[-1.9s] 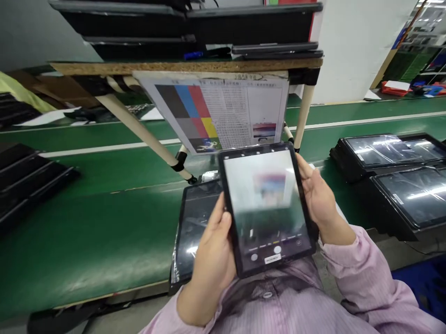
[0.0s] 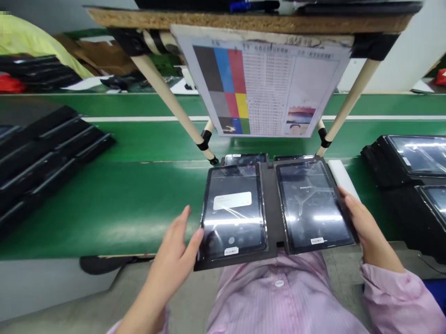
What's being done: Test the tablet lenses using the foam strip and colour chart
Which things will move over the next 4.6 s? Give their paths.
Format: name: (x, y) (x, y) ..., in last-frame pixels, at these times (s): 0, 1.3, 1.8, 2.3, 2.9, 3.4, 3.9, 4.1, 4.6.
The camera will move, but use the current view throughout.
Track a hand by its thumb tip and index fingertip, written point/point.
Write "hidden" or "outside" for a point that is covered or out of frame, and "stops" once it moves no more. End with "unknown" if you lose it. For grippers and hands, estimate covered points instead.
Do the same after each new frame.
white foam strip: (344, 184) (344, 184) (344, 184) (344, 184) (352, 203) (348, 205) (299, 196) stops
black tablet: hidden (444, 185) (428, 151) (429, 147) stops
black two-tablet tray: hidden outside outside (423, 181) stops
left hand: (205, 226)/(195, 205) (384, 177)/(382, 164) (288, 195)/(293, 195) (254, 177)/(258, 177) (251, 166)/(253, 157) (257, 156)/(259, 161) (219, 219)/(232, 207) (218, 251)/(228, 231) (219, 255)/(231, 238)

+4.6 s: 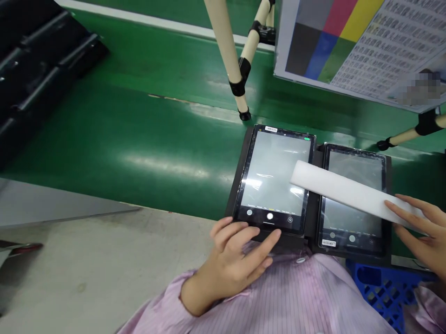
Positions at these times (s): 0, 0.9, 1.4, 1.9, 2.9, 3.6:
white foam strip: (357, 194) (380, 209) (417, 203) outside stops
black tablet with top label: (275, 178) (275, 178) (275, 178) (259, 168) (334, 165) (360, 150)
left hand: (267, 255)/(280, 235) (301, 259)/(326, 250) (277, 238)/(283, 222) (242, 207)/(215, 166) (267, 255)/(246, 177) (331, 245)/(251, 171)
right hand: (396, 221)/(388, 202) (394, 224)/(377, 205) (401, 231)/(408, 220) (362, 233)/(391, 208) (433, 223)/(359, 150) outside/(384, 136)

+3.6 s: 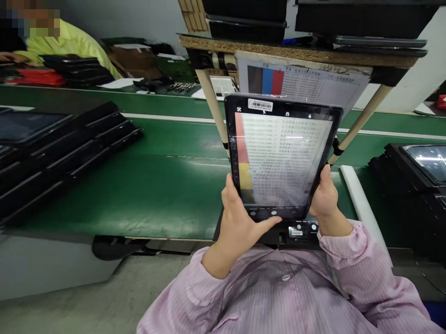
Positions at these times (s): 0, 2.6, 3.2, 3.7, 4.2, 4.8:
black tablet with top label: (279, 160) (227, 222) stops
black tablet: (301, 230) (290, 163) (288, 157) (280, 175) (312, 194) (312, 205)
left hand: (281, 216)/(228, 172) (283, 213)/(232, 174) (287, 213)/(230, 175) (239, 193)/(231, 174) (278, 198)/(274, 186) (258, 205)/(262, 190)
right hand: (325, 160)/(292, 153) (335, 170)/(292, 168) (330, 164)/(292, 154) (342, 185)/(322, 147) (366, 173)/(346, 151) (318, 200)/(307, 198)

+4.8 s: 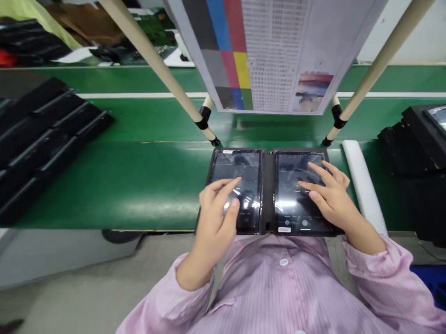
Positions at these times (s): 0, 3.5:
left hand: (233, 198)/(240, 179) (254, 172)/(259, 167)
right hand: (310, 187)/(299, 183) (355, 196)/(349, 182)

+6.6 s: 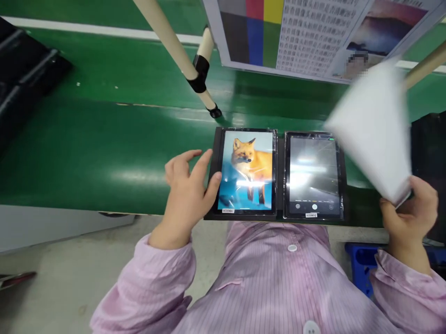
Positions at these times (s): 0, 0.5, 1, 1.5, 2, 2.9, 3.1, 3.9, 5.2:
white foam strip: (373, 130) (326, 174) (326, 176) (329, 177) (326, 174) (350, 172) (420, 203) (443, 226) (443, 226)
black tablet: (247, 172) (247, 172) (247, 172) (247, 172) (247, 172) (247, 172) (247, 172) (238, 166) hidden
left hand: (217, 173)/(215, 149) (238, 223)/(248, 209) (234, 221)/(244, 208) (267, 221)/(277, 213) (298, 222)/(312, 217) (261, 220)/(273, 211) (252, 218)/(262, 207) (204, 174)/(201, 171) (285, 208)/(163, 159)
right hand: (378, 196)/(402, 172) (358, 187)/(350, 175) (361, 186)/(352, 177) (358, 183)/(348, 175) (353, 187)/(335, 174) (370, 204)/(373, 181) (391, 216)/(433, 206) (341, 223)/(333, 205) (425, 153)/(326, 148)

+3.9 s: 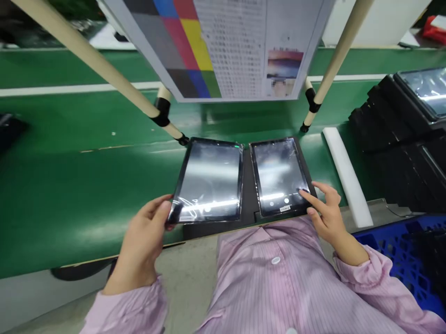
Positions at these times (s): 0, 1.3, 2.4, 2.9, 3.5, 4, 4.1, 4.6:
black tablet: (210, 181) (200, 122) (195, 179) (87, 308) stops
black tablet: (281, 176) (281, 176) (281, 176) (281, 176) (297, 171) (241, 147) (230, 139) (219, 129)
left hand: (176, 195)/(174, 195) (245, 201)/(117, 173) (164, 207)/(152, 180) (214, 192)/(206, 175) (271, 189)/(261, 169) (239, 211)/(160, 174) (242, 208)/(144, 175) (249, 205)/(140, 173)
right hand: (308, 206)/(299, 193) (292, 130)/(257, 144) (285, 143)/(276, 81) (308, 166)/(308, 156) (315, 154)/(311, 150) (312, 138)/(265, 144) (306, 131)/(258, 146) (299, 126)/(246, 141)

